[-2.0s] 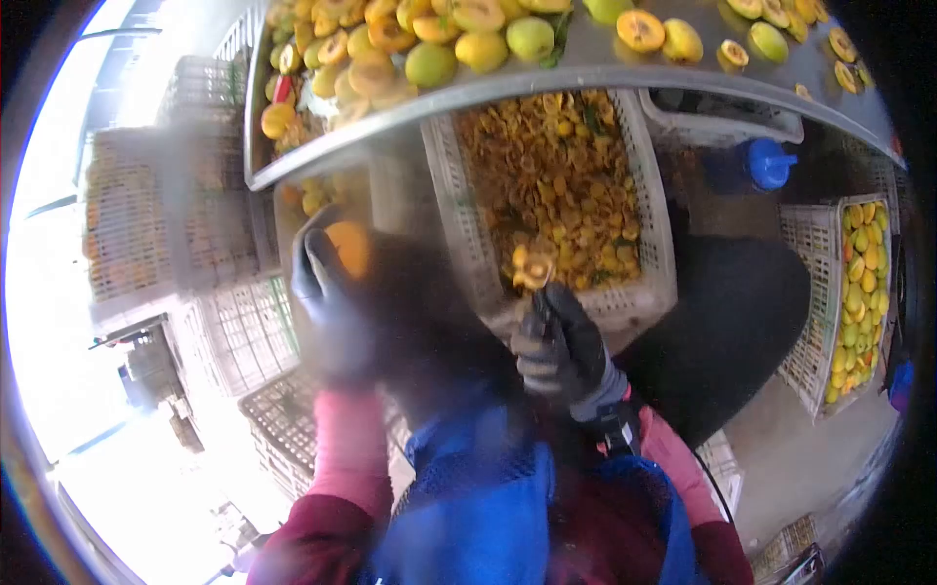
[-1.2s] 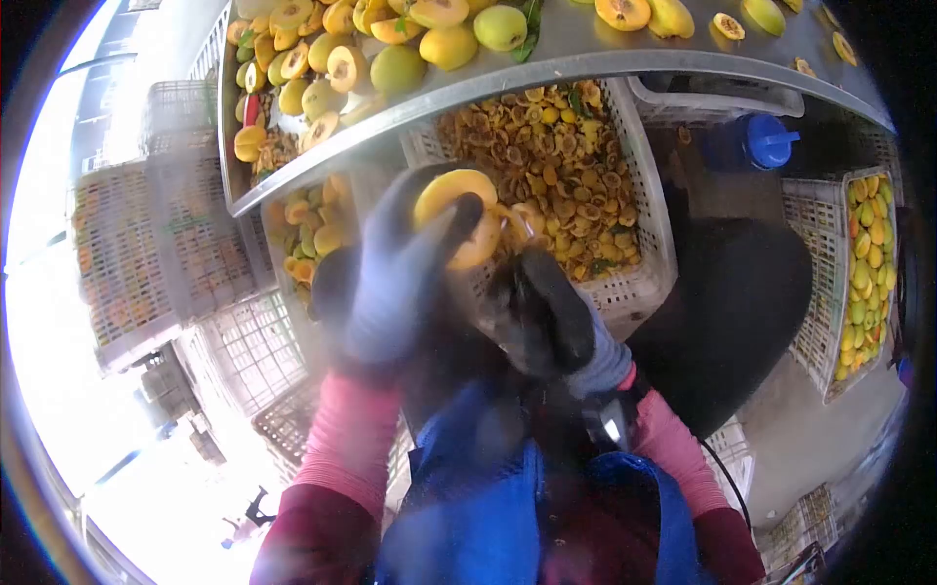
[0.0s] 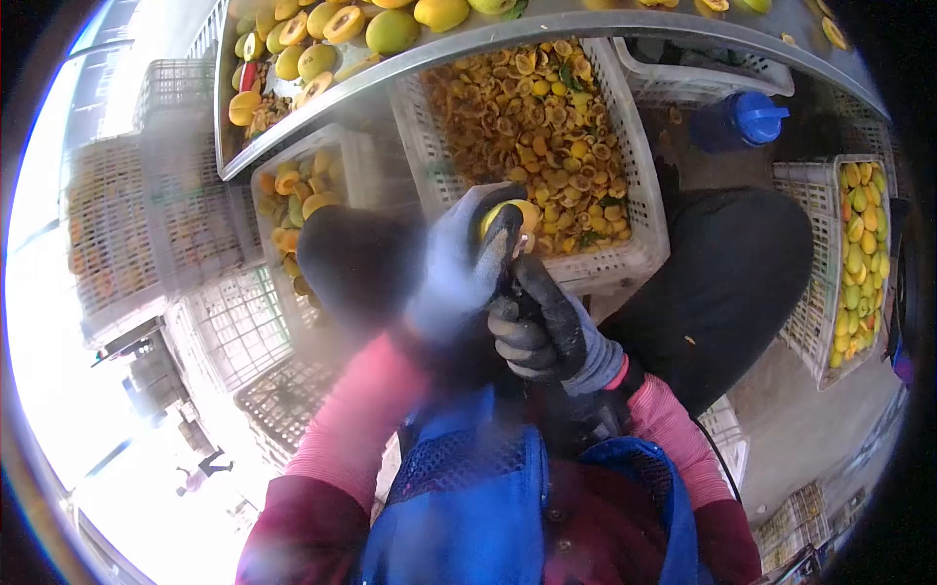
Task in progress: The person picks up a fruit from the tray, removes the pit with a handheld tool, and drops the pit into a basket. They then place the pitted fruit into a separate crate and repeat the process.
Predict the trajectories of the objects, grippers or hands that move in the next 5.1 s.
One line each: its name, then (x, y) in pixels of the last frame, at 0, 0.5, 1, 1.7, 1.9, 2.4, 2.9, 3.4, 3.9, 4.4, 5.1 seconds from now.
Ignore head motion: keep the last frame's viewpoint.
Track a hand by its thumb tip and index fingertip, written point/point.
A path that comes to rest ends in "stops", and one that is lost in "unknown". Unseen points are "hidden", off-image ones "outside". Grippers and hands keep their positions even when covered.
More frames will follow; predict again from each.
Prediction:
metal pitting tool: (518, 254) (528, 248) (513, 225) (518, 199) (528, 190) (562, 182) (558, 191) (503, 246) (501, 253) (506, 246) (520, 260)
yellow peach half: (509, 225) (413, 245) hidden hidden hidden hidden hidden hidden hidden hidden hidden
yellow peach half: (359, 69) (359, 69) (359, 69) (417, 35) (424, 28) (516, 150) (490, 216) (499, 220) (500, 234) (505, 231) (522, 238)
peach pit: hidden (525, 224) (514, 204) (523, 182) hidden hidden hidden hidden hidden hidden hidden
left hand: (510, 221)/(509, 189) (388, 246)/(400, 223) (325, 60)/(294, 53) (400, 21)/(373, 20) (439, 27)/(405, 21) (512, 178)/(500, 116) (473, 216)/(472, 176) (468, 217)/(480, 189) (494, 234)/(499, 188) (502, 231)/(493, 200) (520, 225)/(532, 201)
right hand: (529, 256)/(504, 310) (544, 242)/(524, 280) (525, 226)/(502, 263) (532, 217)/(509, 242) (539, 206)/(515, 232) (590, 177)/(531, 227) (522, 237)/(511, 227) (507, 284)/(519, 245) (506, 275)/(500, 255) (511, 286)/(507, 265) (528, 274)/(512, 314)

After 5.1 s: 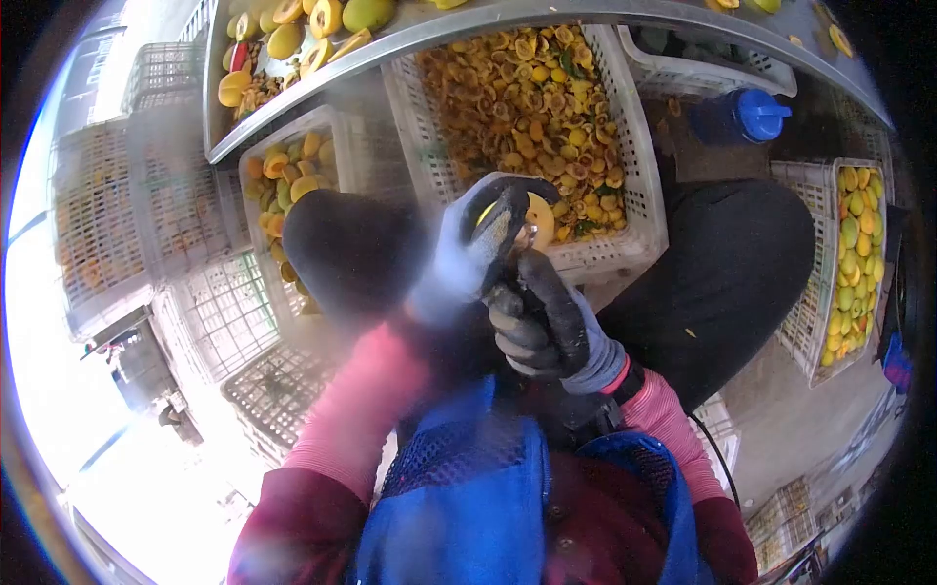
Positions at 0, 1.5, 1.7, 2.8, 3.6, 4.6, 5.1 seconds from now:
metal pitting tool: (523, 246) (526, 189) (486, 225) (497, 244) (508, 260) (543, 181) (498, 215)
yellow peach half: (351, 45) (445, 173) (479, 201) (497, 227) (510, 227) hidden hidden
yellow peach half: hidden (361, 36) (361, 36) (361, 36) (361, 36) (365, 17) (494, 180)
left hand: (525, 210)/(536, 185) (454, 150)/(461, 152) (465, 205)/(454, 163) (487, 204)/(502, 181) (478, 203)/(513, 185) outside/(383, 8) (469, 157)/(488, 145)
right hand: (531, 261)/(514, 303) (510, 228)/(502, 208) (497, 246)/(493, 219) (506, 273)/(482, 272) (526, 244)/(524, 298) (551, 194)/(523, 216) (501, 237)/(504, 215)

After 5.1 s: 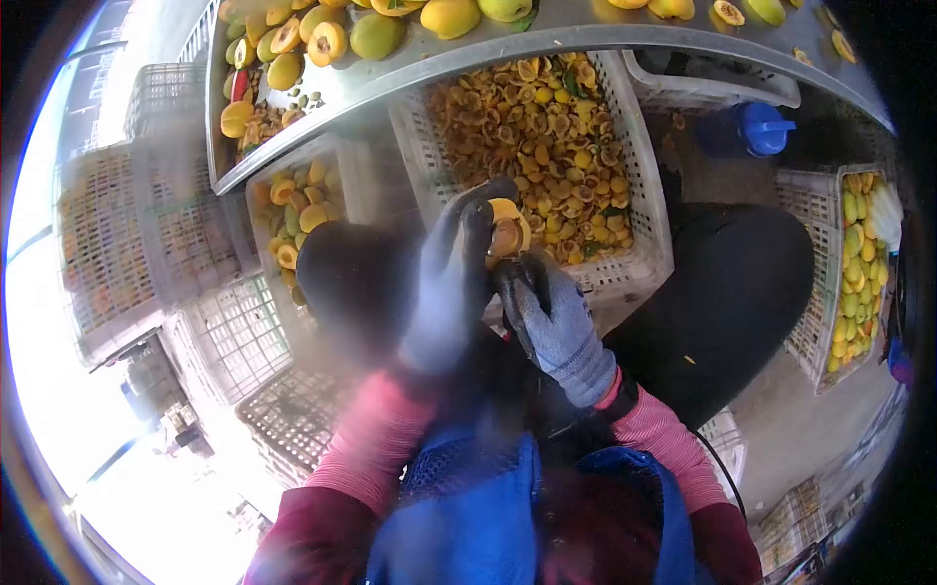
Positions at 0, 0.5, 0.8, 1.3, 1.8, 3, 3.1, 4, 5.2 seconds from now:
metal pitting tool: (507, 260) (515, 293) (525, 291) (526, 313) (524, 259) (489, 266) (494, 267) hidden hidden
yellow peach half: (502, 231) (509, 270) (524, 273) (536, 277) hidden hidden hidden hidden hidden
yellow peach half: (326, 44) (326, 44) (326, 44) (326, 44) (326, 44) (478, 236) (481, 239) (493, 281) hidden
left hand: (477, 208)/(495, 192) (492, 254)/(499, 232) (494, 258)/(515, 238) (535, 264)/(544, 232) (253, 233)/(230, 225) (435, 230)/(455, 210) (438, 234)/(463, 214) (487, 304)/(481, 268) (269, 248)/(263, 227)
right hand: (509, 284)/(512, 258) (513, 317)/(511, 294) (526, 316)/(523, 289) (551, 299)/(542, 358) (537, 269)/(512, 313) (488, 305)/(502, 260) (492, 307)/(508, 258) (505, 331)/(480, 376) (235, 389)/(224, 376)

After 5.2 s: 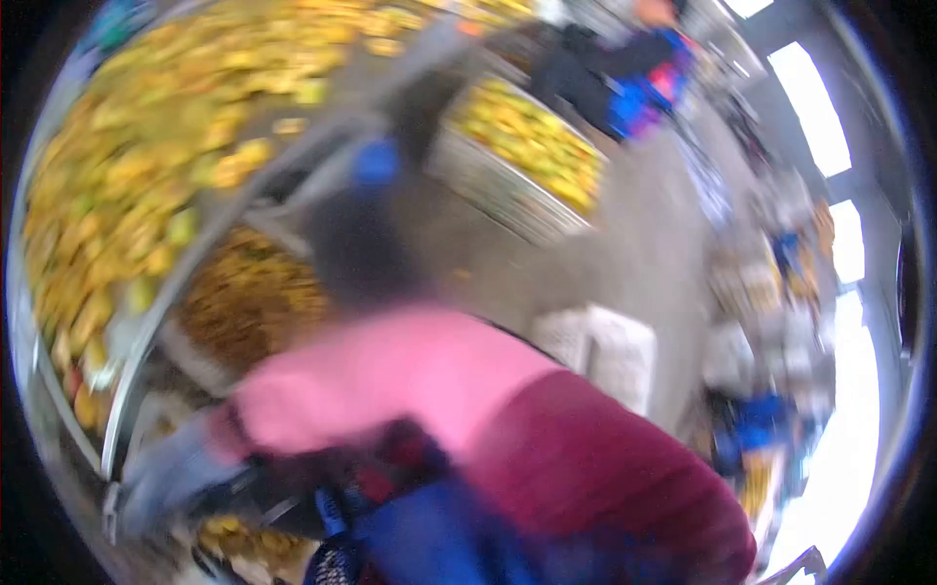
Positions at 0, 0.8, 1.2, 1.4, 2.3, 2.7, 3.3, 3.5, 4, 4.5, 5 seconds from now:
metal pitting tool: hidden (183, 293) (197, 282) (207, 275) (247, 248) (231, 306) (275, 368) (272, 346) (284, 348) (281, 367) (270, 372)
yellow peach half: hidden hidden hidden hidden (231, 291) (228, 349) (247, 358) (242, 351) (244, 362) stops
left hand: (158, 464)/(148, 458) (123, 229)/(108, 219) (168, 98)/(146, 88) (172, 135)/(160, 120) (246, 327)/(241, 292) (208, 343)/(207, 332) (223, 366)/(230, 350) (224, 356)/(229, 341) (230, 358)/(238, 345) (233, 359)/(238, 347) (245, 350)/(253, 341)
right hand: (167, 496)/(159, 497) (183, 302)/(186, 303) (198, 297)/(197, 291) (199, 286)/(193, 284) (249, 276)/(244, 272) (246, 336)/(243, 324) (289, 389)/(281, 361) (289, 365)/(278, 344) (292, 380)/(273, 356) (292, 388)/(284, 358) (285, 372)/(295, 396)

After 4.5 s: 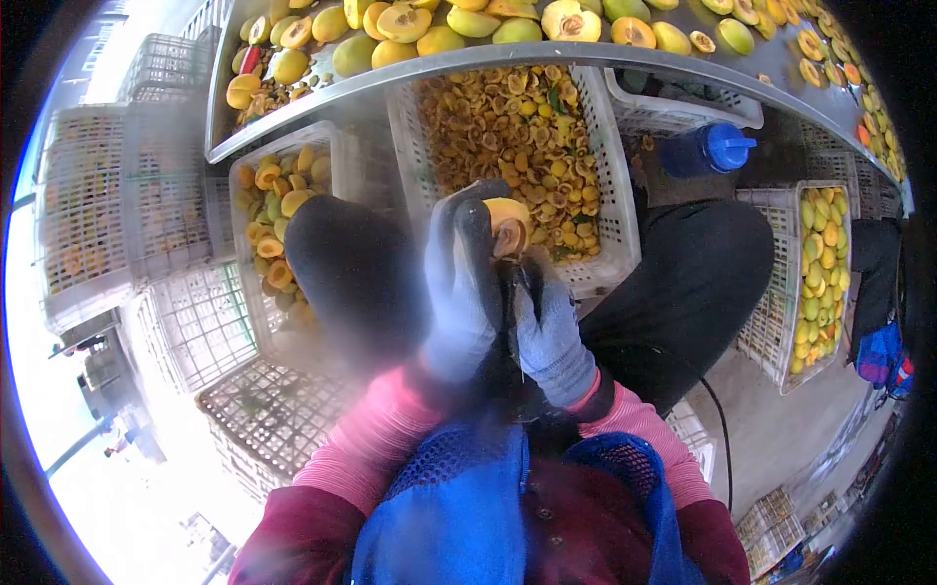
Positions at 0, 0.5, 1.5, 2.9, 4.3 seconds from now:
metal pitting tool: (512, 257) (501, 260) (532, 197) (488, 257) (500, 252)
yellow peach half: (394, 56) (394, 56) (410, 36) (477, 221) (482, 225)
left hand: (477, 214)/(490, 198) (501, 217)/(515, 209) (428, 31)/(404, 6) (445, 201)/(469, 197) (479, 205)/(485, 196)
right hand: (503, 292)/(523, 251) (517, 277)/(504, 313) (538, 208)/(513, 240) (495, 284)/(502, 260) (497, 280)/(503, 248)

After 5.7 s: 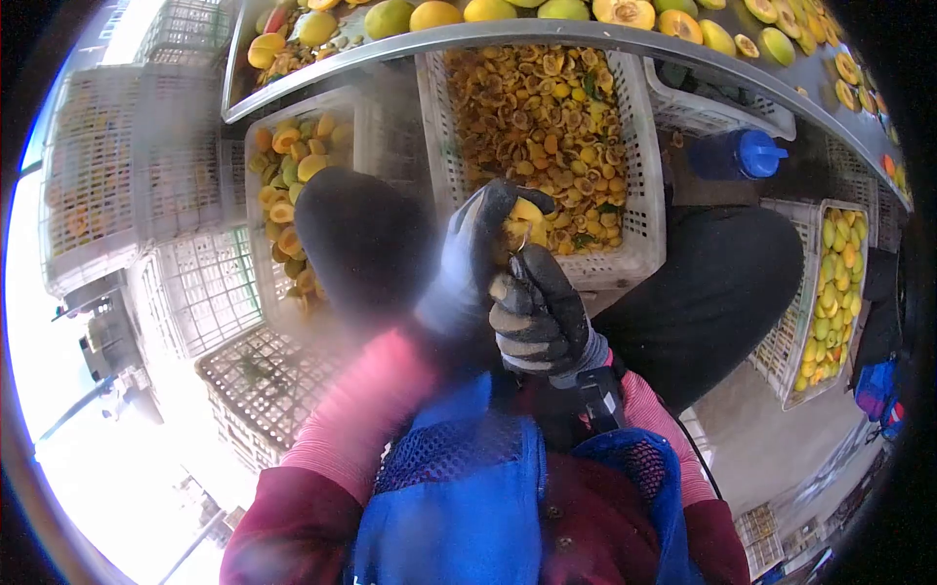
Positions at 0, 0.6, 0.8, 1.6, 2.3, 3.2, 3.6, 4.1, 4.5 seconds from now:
metal pitting tool: (517, 252) (518, 230) (527, 209) (547, 173) (560, 193) (521, 241) (533, 249) (518, 223) (567, 185)
yellow peach half: (435, 16) (435, 16) (435, 11) (503, 146) (534, 182) (521, 208) (534, 209) hidden hidden
green-yellow peach half: (388, 19) (388, 19) (388, 19) (388, 19) (388, 19) (388, 19) (388, 19) (388, 19) (413, 4)
peach pit: hidden (510, 209) (522, 194) hidden hidden hidden hidden hidden hidden
peach pit: hidden hidden hidden hidden hidden hidden (531, 224) (516, 201) (566, 165)
left hand: (501, 199)/(526, 204) (308, 134)/(294, 133) (438, 13)/(400, 14) (491, 120)/(508, 108) (509, 167)/(528, 158) (511, 186)/(522, 179) (521, 191)/(532, 187) (307, 77)/(287, 68) (417, 17)/outside
right hand: (532, 248)/(520, 291) (537, 230)/(514, 271) (541, 214)/(520, 254) (548, 210)/(534, 195) (542, 225)/(550, 207) (530, 260)/(509, 272) (557, 236)/(548, 282) (539, 222)/(511, 257) (580, 195)/(544, 216)

